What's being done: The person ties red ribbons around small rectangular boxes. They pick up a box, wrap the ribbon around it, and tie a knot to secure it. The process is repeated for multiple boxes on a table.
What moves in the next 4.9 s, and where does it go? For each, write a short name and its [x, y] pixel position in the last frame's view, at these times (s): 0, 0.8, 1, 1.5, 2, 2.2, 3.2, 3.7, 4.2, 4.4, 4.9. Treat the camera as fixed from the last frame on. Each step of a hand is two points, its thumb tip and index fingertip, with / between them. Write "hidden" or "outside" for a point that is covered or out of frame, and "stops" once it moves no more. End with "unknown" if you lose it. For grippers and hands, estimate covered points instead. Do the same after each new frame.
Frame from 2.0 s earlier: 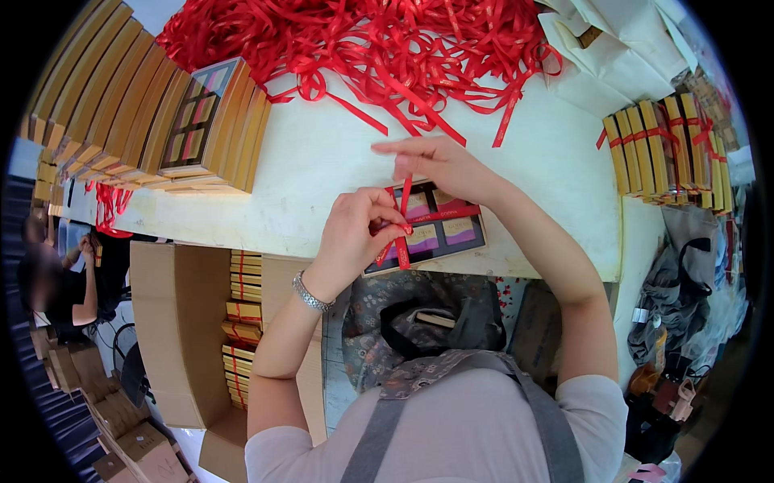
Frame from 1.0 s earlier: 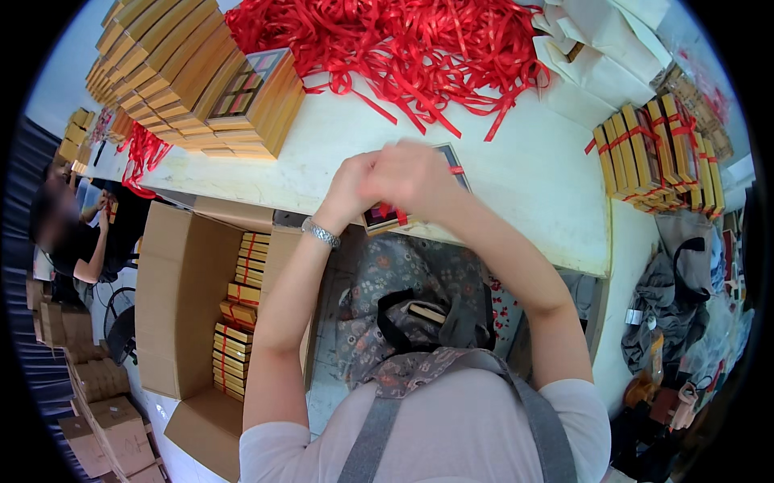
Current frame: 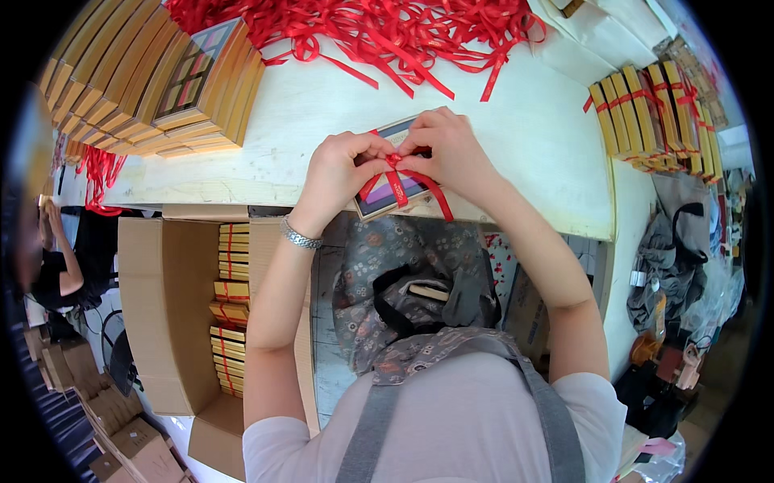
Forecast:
gold chocolate box with window lid: [402, 169] [404, 166] [405, 169] [405, 167] [406, 159] [399, 160] [402, 154] [401, 154] [395, 155] [400, 159] [637, 79]
red satin ribbon: [393, 162] [388, 162] [389, 160] [390, 162] [387, 154] [384, 150] [383, 146] [382, 147] [380, 146] [384, 154] [645, 68]
left hand: [387, 164]/[386, 150] [384, 166]/[369, 152] [384, 163]/[368, 151] [388, 169]/[367, 155] [379, 153]/[373, 139] [374, 156]/[372, 147] [374, 145]/[363, 147] [374, 142]/[356, 144] [363, 147]/[349, 143] [358, 177]/[365, 151] [201, 124]/[167, 86]
right hand: [401, 166]/[401, 153] [395, 160]/[397, 154] [397, 159]/[400, 151] [396, 153]/[396, 149] [391, 148]/[395, 146] [389, 148]/[390, 142] [393, 139]/[402, 139] [390, 138]/[405, 137] [400, 153]/[411, 121] [431, 202]/[421, 129] [640, 120]/[667, 104]

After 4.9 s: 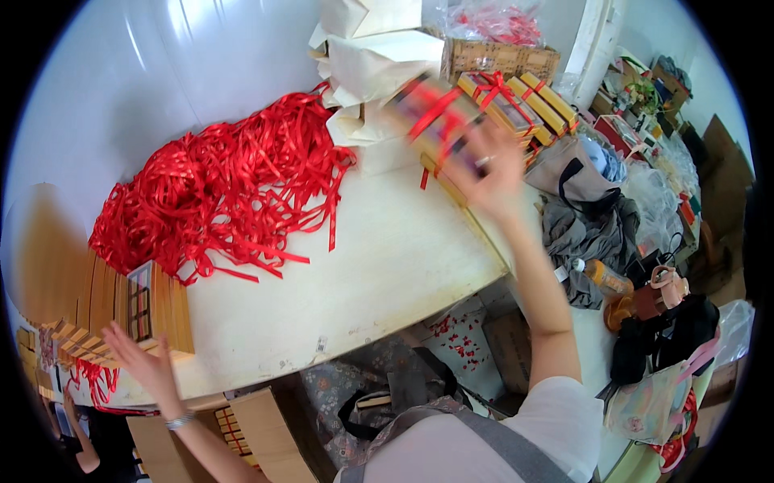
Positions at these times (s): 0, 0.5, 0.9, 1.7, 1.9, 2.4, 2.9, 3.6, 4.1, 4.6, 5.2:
gold chocolate box with window lid: [440, 126] [514, 93] [508, 95] [508, 95] [508, 95] [508, 95] [508, 95] hidden hidden hidden hidden
red satin ribbon: [437, 111] [504, 80] [497, 85] [497, 85] [497, 85] [497, 85] [497, 85] hidden hidden hidden hidden
gold chocolate box with window lid: [141, 302] [220, 341] [266, 329] [267, 331] [267, 331] [267, 331] [310, 399] [426, 463] [418, 465] [430, 465] [428, 460]
red satin ribbon: hidden hidden [270, 250] [223, 277] [232, 246] [263, 329] [317, 397] [416, 455] [396, 455] [413, 448] [416, 437]
left hand: [161, 343]/[128, 322] [262, 368]/[253, 347] [316, 328]/[286, 308] [334, 369]/[272, 345] [291, 359]/[297, 350] [267, 356]/[280, 364] [307, 421]/[301, 416] [383, 469]/[389, 466] [400, 453]/[390, 436] [412, 457]/[413, 452] [402, 443]/[396, 436]
right hand: [448, 168]/[460, 131] [473, 106]/[480, 90] [265, 260]/[267, 251] [288, 294]/[279, 293] [202, 172]/[191, 179] [259, 304]/[265, 301] [325, 365]/[325, 361] [419, 453]/[411, 453] [411, 452]/[400, 449] [430, 441]/[419, 440] [431, 433]/[415, 442]

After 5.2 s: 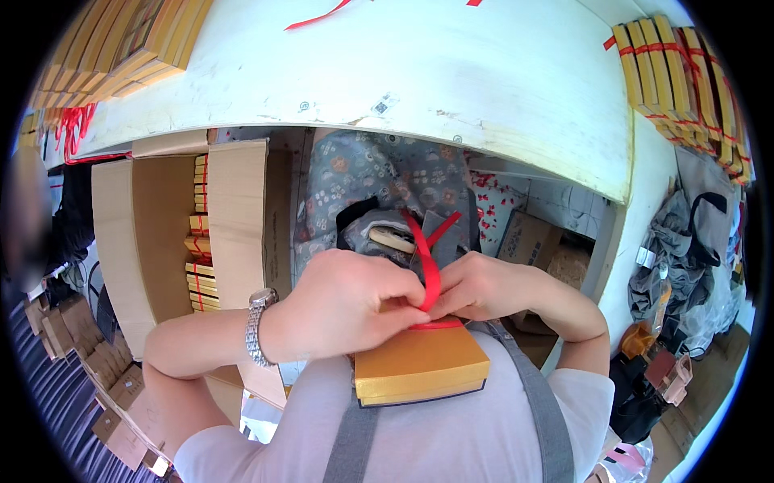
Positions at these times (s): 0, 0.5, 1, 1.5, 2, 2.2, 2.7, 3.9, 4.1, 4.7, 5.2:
gold chocolate box with window lid: [420, 353] [411, 333] [348, 80] [355, 72] [359, 79] [359, 79] [359, 79] [388, 288] [380, 297] [392, 375] [377, 380]
red satin ribbon: [428, 316] [413, 314] [320, 80] [326, 71] [324, 64] [325, 63] [335, 75] [391, 294] [383, 321] [355, 342] [360, 341]
left hand: [412, 319]/[410, 304] [393, 383]/[386, 352] [261, 87]/[262, 90] [236, 73]/[238, 59] [327, 54]/[331, 68] [329, 48]/[337, 56] [221, 122]/[207, 123] [334, 275]/[335, 274] [333, 286]/[319, 285] [350, 359]/[351, 354] [345, 355]/[351, 345]
right hand: [442, 315]/[419, 317] [428, 289]/[413, 290] [439, 77]/[447, 93] [490, 36]/[506, 45] [278, 52]/[295, 47] [315, 41]/[334, 32] [458, 35]/[466, 8] [435, 305]/[419, 210] [432, 325]/[413, 237] [432, 330]/[418, 324] [378, 337]/[377, 327]

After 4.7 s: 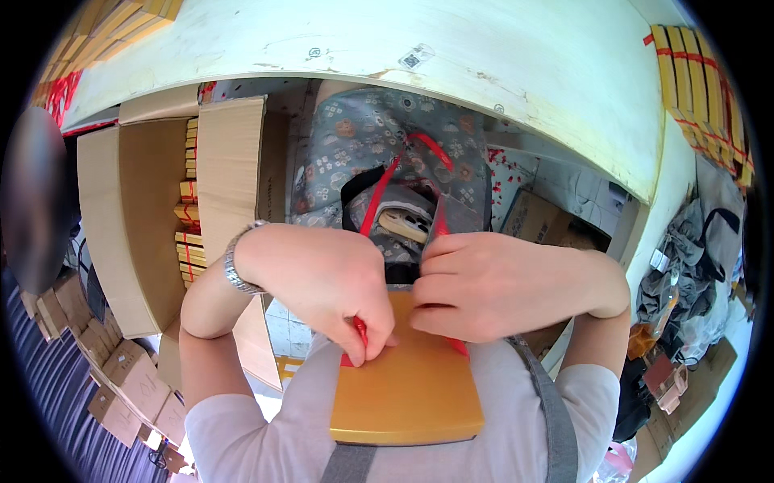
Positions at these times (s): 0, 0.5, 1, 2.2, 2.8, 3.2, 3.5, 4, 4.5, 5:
gold chocolate box with window lid: [405, 374] [386, 378] [393, 374] [413, 372] [401, 345] [313, 15] [377, 8] outside stops
red satin ribbon: [363, 336] [367, 332] [378, 335] [439, 317] [386, 317] [284, 26] [356, 15] [347, 1] outside outside
left hand: [357, 357]/[359, 351] [351, 349]/[358, 339] [374, 339]/[376, 311] [402, 333]/[390, 328] [366, 404]/[352, 364] [213, 44]/[239, 39] [289, 17]/[292, 23] outside outside outside
right hand: [452, 325]/[437, 319] [390, 331]/[390, 321] [406, 334]/[375, 322] [437, 316]/[415, 306] [416, 268]/[404, 265] [466, 20]/[466, 42] [446, 33]/[482, 49] outside outside outside

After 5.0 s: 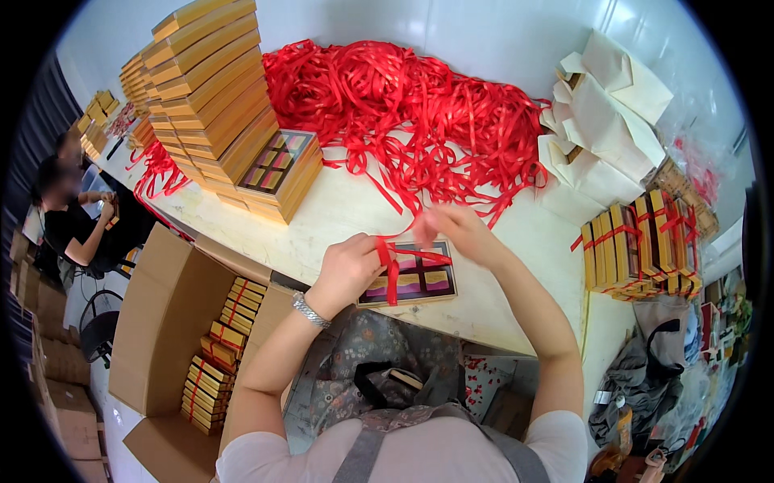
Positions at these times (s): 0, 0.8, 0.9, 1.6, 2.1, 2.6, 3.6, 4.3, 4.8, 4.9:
gold chocolate box with window lid: [405, 273] [399, 288] [401, 290] [401, 289] [401, 291] [402, 292] [415, 293] stops
red satin ribbon: [391, 257] [388, 285] [388, 283] [388, 283] [385, 293] [389, 289] [402, 291] stops
left hand: [386, 259]/[391, 252] [362, 281]/[371, 278] [362, 274]/[371, 274] [359, 299]/[353, 291] [364, 307]/[366, 299] [380, 299]/[380, 292] [358, 314]/[366, 303] [362, 311]/[369, 295] [387, 307]/[386, 310] [391, 312]/[393, 313]
right hand: [412, 239]/[404, 232] [398, 280]/[391, 274] [400, 288]/[390, 279] [397, 299]/[394, 285] [385, 300]/[389, 290] [397, 299]/[388, 278] [397, 256]/[389, 257] [420, 303]/[413, 296] [410, 309]/[416, 298] [405, 310]/[411, 297]

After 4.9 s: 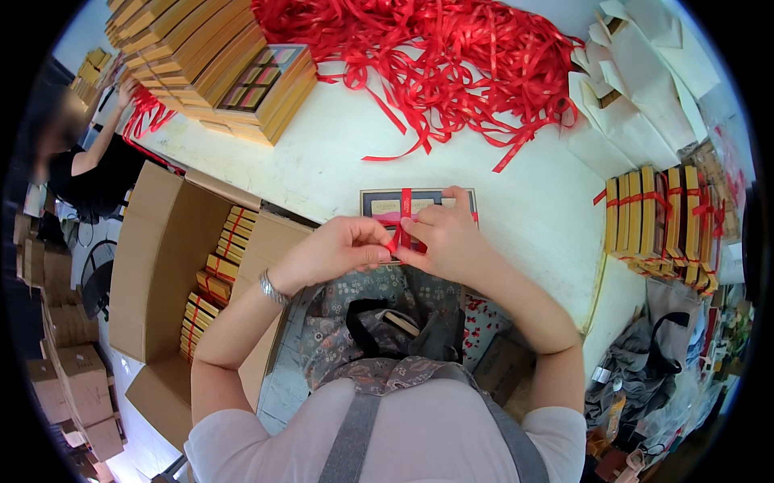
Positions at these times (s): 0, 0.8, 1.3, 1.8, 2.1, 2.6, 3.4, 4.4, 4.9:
red satin ribbon: [400, 228] [409, 220] stops
left hand: [385, 248]/[387, 248] [389, 239]/[398, 232] [404, 232]/[412, 207] [401, 217]/[408, 210] [400, 215]/[411, 210] [401, 219]/[412, 208] [403, 217]/[415, 212] [399, 226]/[392, 206] [405, 219]/[406, 205]
right hand: [402, 245]/[409, 231] [429, 185]/[414, 177] [447, 173]/[428, 159] [376, 271]/[374, 250] [414, 239]/[423, 238] [421, 211]/[430, 213] [409, 234]/[417, 238] [411, 225]/[412, 216] [418, 221]/[422, 220]

